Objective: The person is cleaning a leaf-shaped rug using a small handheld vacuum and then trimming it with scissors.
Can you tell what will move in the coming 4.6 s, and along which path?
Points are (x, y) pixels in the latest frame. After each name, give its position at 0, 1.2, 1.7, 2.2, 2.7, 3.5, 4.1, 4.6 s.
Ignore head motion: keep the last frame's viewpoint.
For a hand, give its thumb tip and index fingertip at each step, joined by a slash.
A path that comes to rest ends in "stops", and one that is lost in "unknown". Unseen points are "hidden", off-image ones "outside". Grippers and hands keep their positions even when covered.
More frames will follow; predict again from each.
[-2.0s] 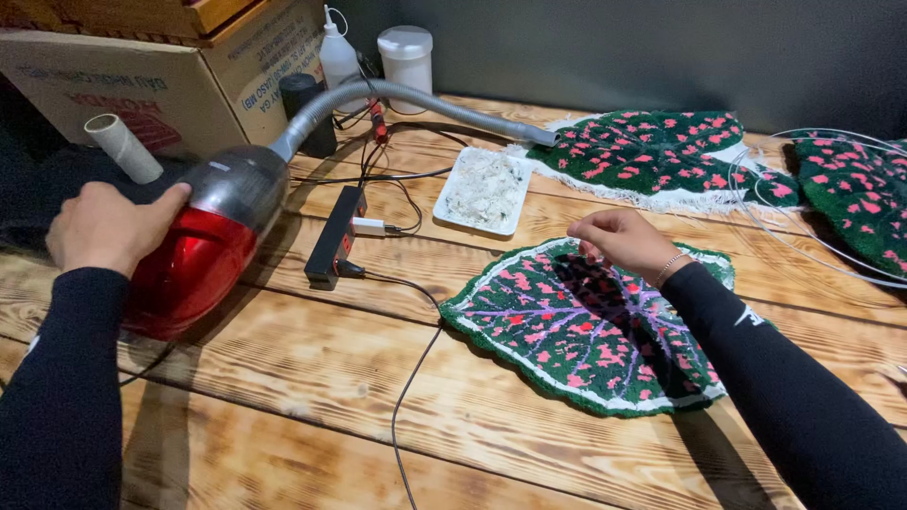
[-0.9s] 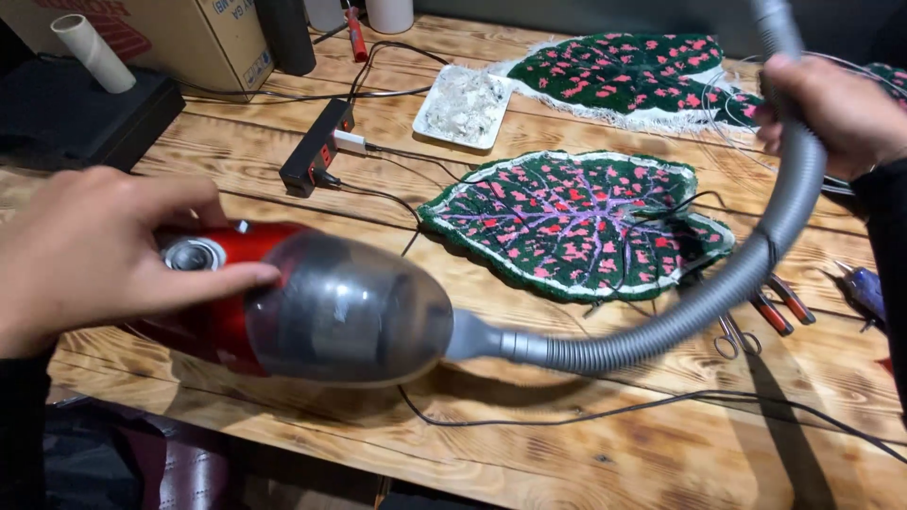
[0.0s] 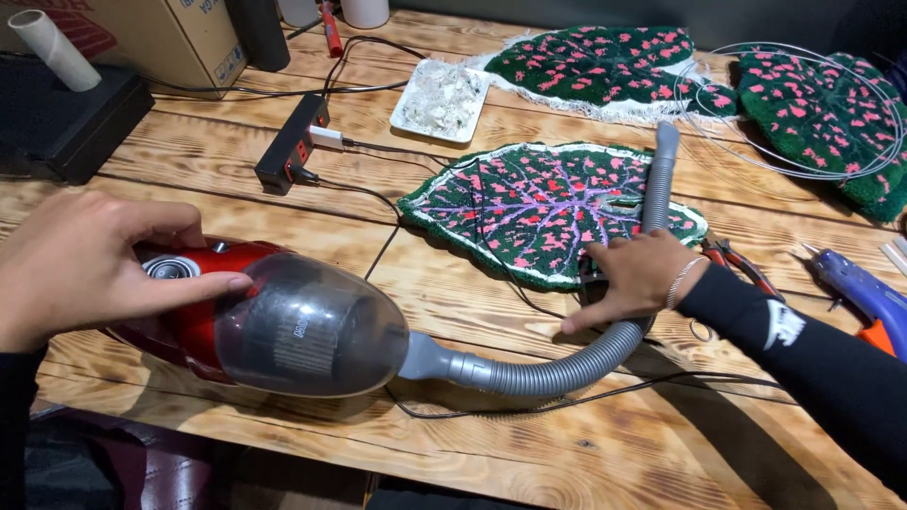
red handheld vacuum with grey hose: (259, 320) (225, 282) (144, 266) (187, 208) (244, 146) (231, 237) (287, 277) (286, 261)
black and red power strip: (292, 143) (292, 143) (292, 143) (292, 143) (292, 143) (292, 143) (292, 143) (246, 127)
thin black charging cable: (531, 300) (471, 183) (540, 109) (404, 135) (404, 135) (404, 135) (432, 156) (290, 61)
left hand: (237, 294)/(173, 265) (193, 252)/(142, 233) (89, 226)/(53, 236) (110, 165)/(87, 196) (177, 136)/(129, 129) (155, 180)/(158, 181) (265, 222)/(242, 224) (267, 211)/(243, 210)
right hand: (576, 313)/(600, 249) (532, 197)/(546, 180) (632, 160)/(635, 165) (624, 128)/(628, 121) (546, 32)/(552, 50) (709, 119)/(611, 194) (468, 154)/(468, 152) outside/(278, 1)

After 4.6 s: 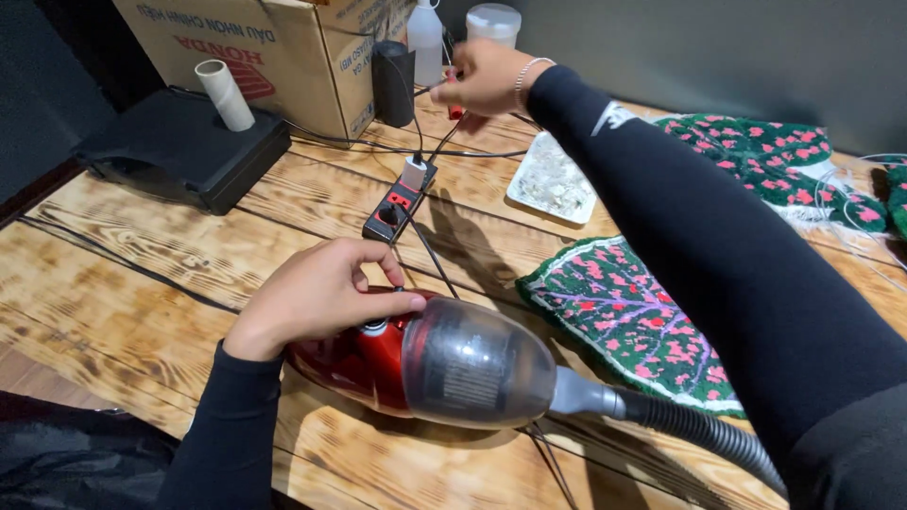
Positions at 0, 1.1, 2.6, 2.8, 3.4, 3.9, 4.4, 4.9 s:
red handheld vacuum with grey hose: (429, 358) (394, 253) (465, 255) (481, 257) (549, 301) (594, 309) (577, 274) (571, 266)
black and red power strip: (400, 203) hidden (419, 192) stops
thin black charging cable: (439, 135) (376, 126) stops
left hand: (422, 305)/(392, 295) (340, 200)/(320, 204) (421, 220)/(380, 196) (430, 223)/(391, 202) (507, 270)/(470, 238) (561, 288)/(527, 258) (534, 253)/(497, 227) (528, 245)/(493, 221)
right hand: (430, 73)/(446, 83) (793, 509)/(747, 452) (533, 386)/(543, 363) (575, 416)/(581, 393) outside outside (823, 335)/(832, 325) (832, 356)/(834, 351)

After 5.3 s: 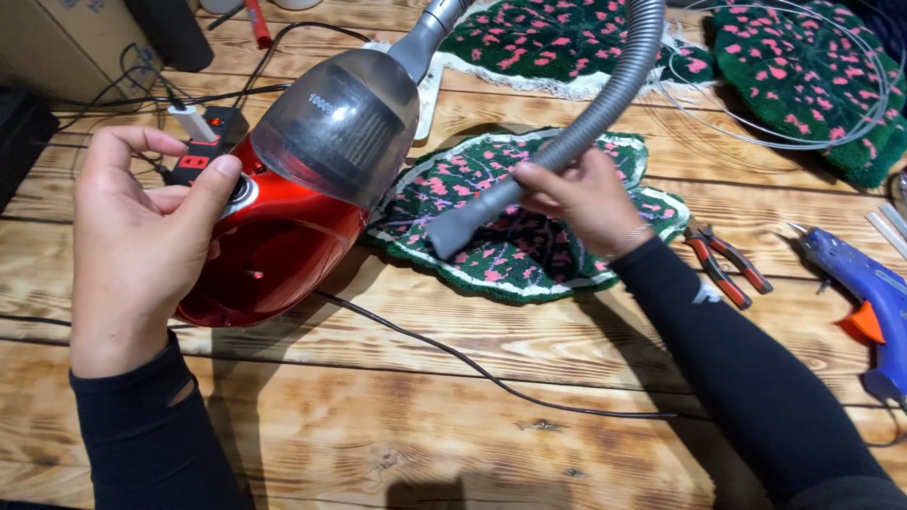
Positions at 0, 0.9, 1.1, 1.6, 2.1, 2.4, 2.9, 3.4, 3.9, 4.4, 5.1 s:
red handheld vacuum with grey hose: (309, 173) (291, 162) (277, 156) (287, 164) (353, 177) (359, 177) (362, 175) (336, 155) (377, 163) (392, 168) (422, 179)
left hand: (231, 165)/(177, 145) (214, 155)/(163, 137) (198, 146)/(144, 126) (215, 150)/(160, 130) (294, 160)/(248, 136) (302, 164)/(256, 139) (307, 164)/(260, 141) (281, 148)/(232, 126) (328, 157)/(283, 126) (347, 162)/(303, 130) (368, 173)/(324, 138)
right hand: (527, 171)/(537, 165) (484, 121)/(497, 121) (486, 106)/(495, 113) (538, 159)/(549, 150) (675, 138)/(671, 134) (679, 86)/(687, 85) (655, 55)/(666, 50) (536, 92)/(562, 79) (682, 58)/(706, 40) (709, 86)/(728, 69) (683, 255)/(683, 235)

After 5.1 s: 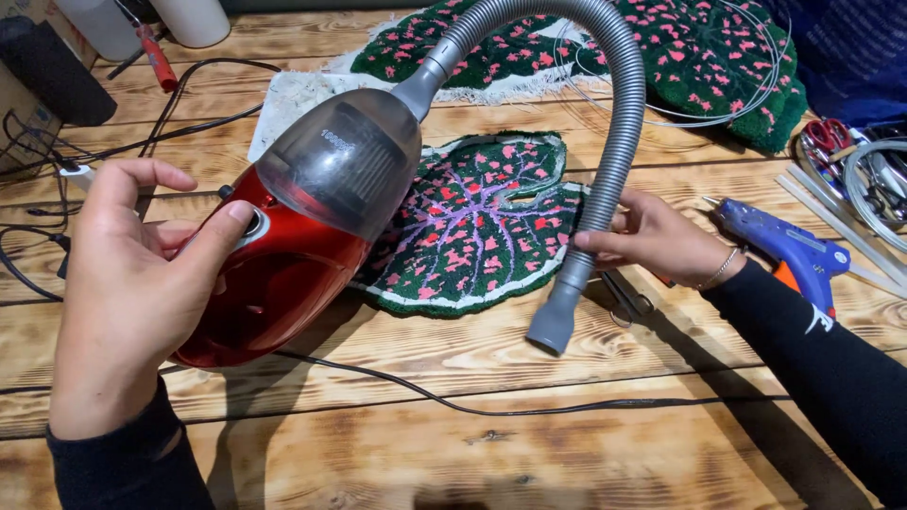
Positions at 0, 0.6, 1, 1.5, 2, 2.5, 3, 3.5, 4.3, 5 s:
red handheld vacuum with grey hose: (309, 205) (341, 234) (352, 239) (361, 258) (342, 247) (347, 243) (337, 238) (336, 233) (235, 213) (209, 231)
red-handled pliers: (632, 240) (632, 240) (632, 240) (632, 240) (632, 240) (632, 240) (632, 240) (632, 240) (632, 240) (692, 293)
left hand: (242, 210)/(187, 180) (267, 235)/(210, 202) (279, 244)/(223, 213) (285, 268)/(236, 229) (270, 253)/(218, 217) (274, 254)/(223, 217) (245, 258)/(198, 214) (246, 254)/(195, 211) (135, 256)/(40, 222) (79, 268)/(123, 303)
right hand: (586, 240)/(586, 220) (552, 328)/(566, 310) (563, 348)/(575, 323) (732, 260)/(737, 235) (709, 192)/(732, 164) (758, 163)/(773, 133) (715, 99)/(744, 70) (727, 96)/(750, 43) (647, 121)/(564, 165) (657, 284)/(677, 244)

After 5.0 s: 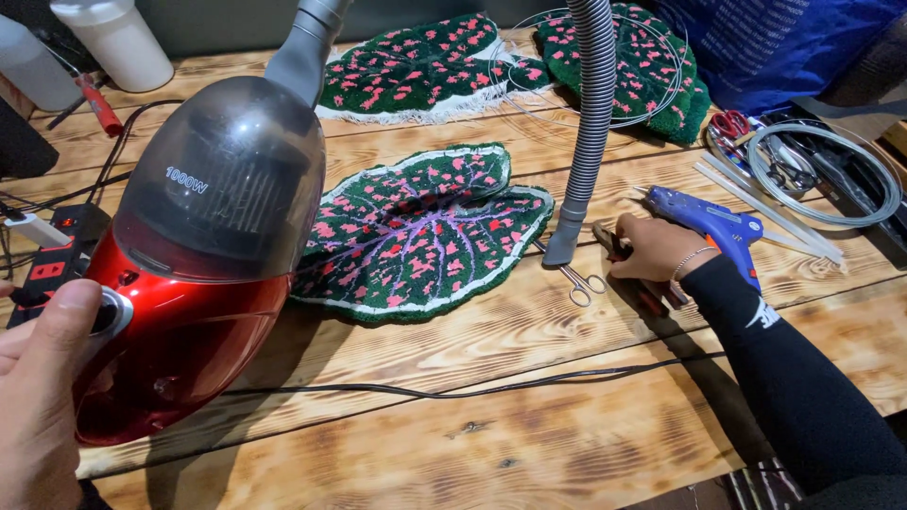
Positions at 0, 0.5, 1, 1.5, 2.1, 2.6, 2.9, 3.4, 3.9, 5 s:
red handheld vacuum with grey hose: (198, 255) (188, 250) (185, 244) (144, 239) (127, 244) (102, 236) (59, 225) (1, 246) (7, 263) (168, 236)
leaf-shaped rug with purple veins: (418, 234) (418, 234) (418, 234) (405, 236) (408, 229) (424, 197) (511, 93) (419, 64) (401, 223) (409, 257)
small steel scissors: (574, 278) (574, 276) (602, 270) (576, 263) stops
left hand: (81, 295)/(119, 328) (55, 300)/(92, 340) (46, 294)/(82, 315) outside outside outside outside outside outside (19, 275)/outside
right hand: (611, 273)/(623, 236) (570, 251)/(561, 244) (576, 235)/(592, 223) (529, 206)/(544, 208) (521, 204)/(515, 195) (525, 151)/(520, 142) (640, 7)/(651, 15) (459, 78)/(454, 21) (386, 305)/(334, 287) (375, 212)/(376, 205)

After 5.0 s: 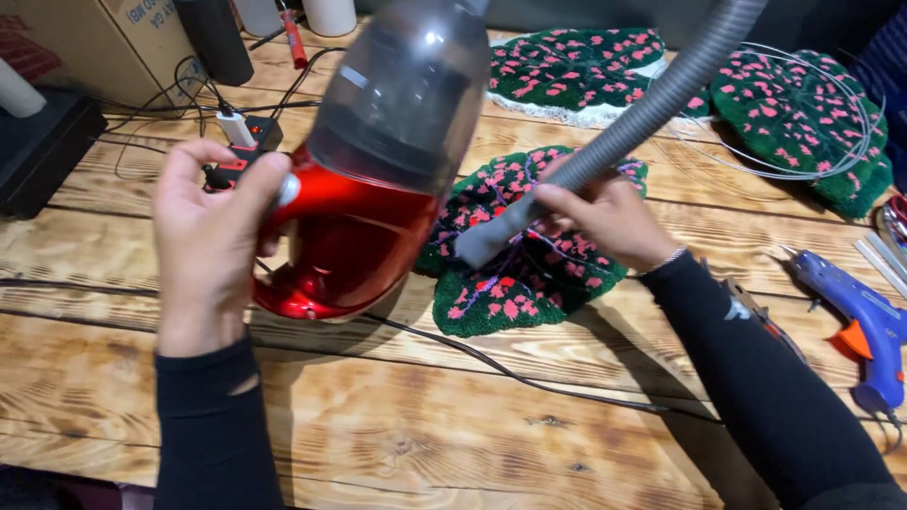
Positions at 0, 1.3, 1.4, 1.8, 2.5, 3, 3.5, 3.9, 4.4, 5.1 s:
red handheld vacuum with grey hose: (376, 163) (349, 129) (345, 130) (338, 137) (352, 142) (360, 150) (393, 159) (410, 165) (415, 175) (421, 186)
left hand: (273, 161)/(230, 150) (275, 129)/(247, 130) (269, 129)/(242, 130) (275, 138)/(247, 137) (304, 151)/(274, 148) (318, 152)/(292, 148) (342, 164)/(316, 156) (360, 167)/(339, 159) (358, 178)/(341, 168) (377, 183)/(344, 167)
right hand: (543, 191)/(541, 185) (466, 153)/(477, 158) (479, 122)/(491, 136) (482, 90)/(501, 103) (484, 109)/(494, 120) (524, 99)/(535, 107) (614, 78)/(622, 84) (613, 72)/(623, 74) (647, 82)/(659, 88) (638, 129)/(656, 114)

